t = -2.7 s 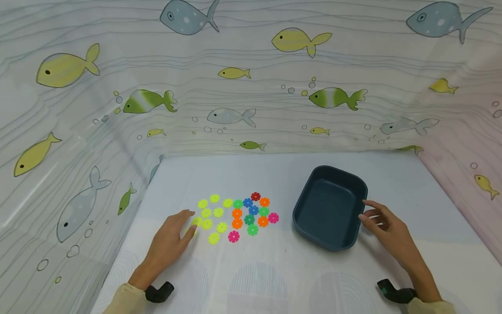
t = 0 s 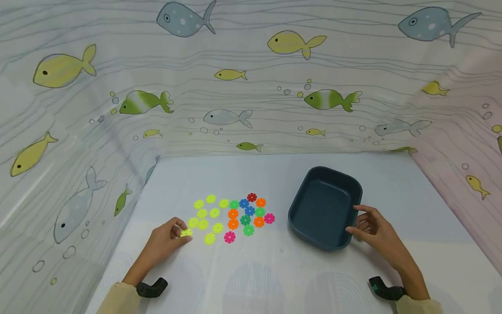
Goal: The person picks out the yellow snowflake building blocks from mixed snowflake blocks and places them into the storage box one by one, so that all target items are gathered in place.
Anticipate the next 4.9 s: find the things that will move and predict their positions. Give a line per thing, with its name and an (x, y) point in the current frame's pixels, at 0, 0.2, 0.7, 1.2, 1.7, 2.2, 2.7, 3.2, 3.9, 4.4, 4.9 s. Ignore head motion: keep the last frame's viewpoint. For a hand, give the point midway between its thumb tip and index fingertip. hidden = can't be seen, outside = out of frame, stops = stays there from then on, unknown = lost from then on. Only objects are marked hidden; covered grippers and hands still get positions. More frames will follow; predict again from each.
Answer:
yellow snowflake block: (186, 234) (184, 236) (188, 234) (197, 226) (211, 219) (218, 213) (227, 207) (239, 203) (261, 200) (284, 194) (306, 191)
left hand: (182, 235) (182, 237) (184, 232) (195, 228) (207, 222) (215, 216) (223, 209) (235, 204) (258, 202) (280, 196) (303, 193)

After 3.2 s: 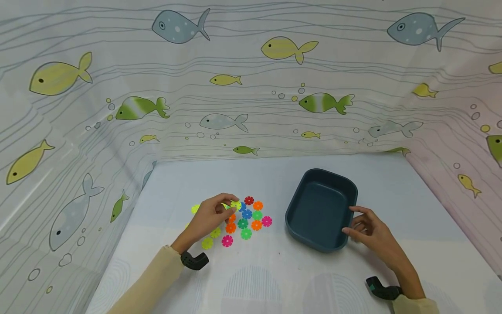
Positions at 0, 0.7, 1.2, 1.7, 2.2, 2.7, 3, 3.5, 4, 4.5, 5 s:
yellow snowflake block: (236, 206) (258, 203) (280, 196) (302, 192) (322, 192) (334, 192) (336, 193) (339, 195) stops
left hand: (232, 207) (254, 204) (276, 198) (299, 195) (319, 193) (332, 193) (334, 193) (337, 195) (337, 197) (341, 196) (340, 192)

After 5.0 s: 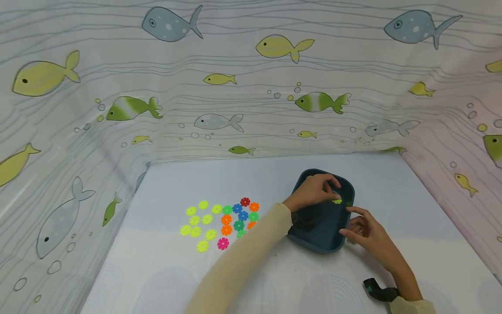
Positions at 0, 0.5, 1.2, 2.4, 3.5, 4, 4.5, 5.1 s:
yellow snowflake block: (202, 246) (202, 246) (202, 246) (202, 246) (202, 246) (202, 246) (205, 246) (210, 236)
left hand: (337, 193) (329, 199) (293, 218) (219, 233) (198, 246) (198, 249) (199, 244) (206, 236)

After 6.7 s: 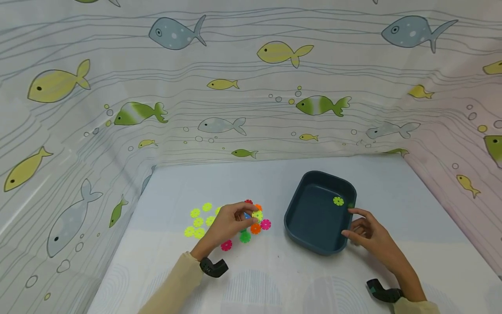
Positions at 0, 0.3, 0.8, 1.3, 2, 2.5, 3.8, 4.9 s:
yellow snowflake block: (257, 215) (268, 213) (282, 208) (296, 208) (315, 204) (327, 204) (336, 207) (337, 212)
left hand: (253, 218) (264, 215) (278, 210) (293, 209) (313, 207) (324, 207) (334, 208) (336, 214)

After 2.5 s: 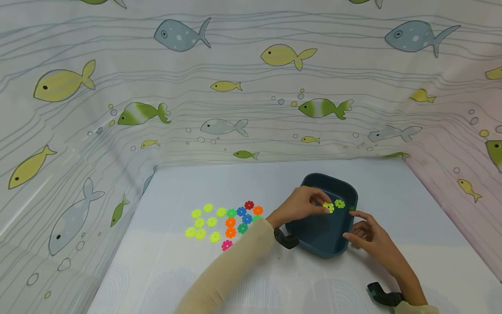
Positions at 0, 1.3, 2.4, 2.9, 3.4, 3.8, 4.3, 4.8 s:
yellow snowflake block: (329, 207) (338, 209) (339, 215) stops
left hand: (326, 209) (336, 210) (338, 216) (337, 210) (324, 219) (297, 234) (268, 240) (233, 235)

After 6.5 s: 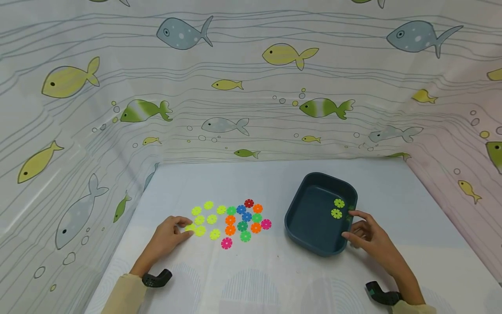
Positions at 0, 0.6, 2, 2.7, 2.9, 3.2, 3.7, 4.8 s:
yellow snowflake block: (190, 228) (192, 228) (240, 208) (270, 205) (279, 206) (291, 209) (315, 213) (332, 221)
left hand: (185, 229) (187, 225) (237, 209) (268, 206) (276, 206) (288, 210) (312, 214) (330, 223)

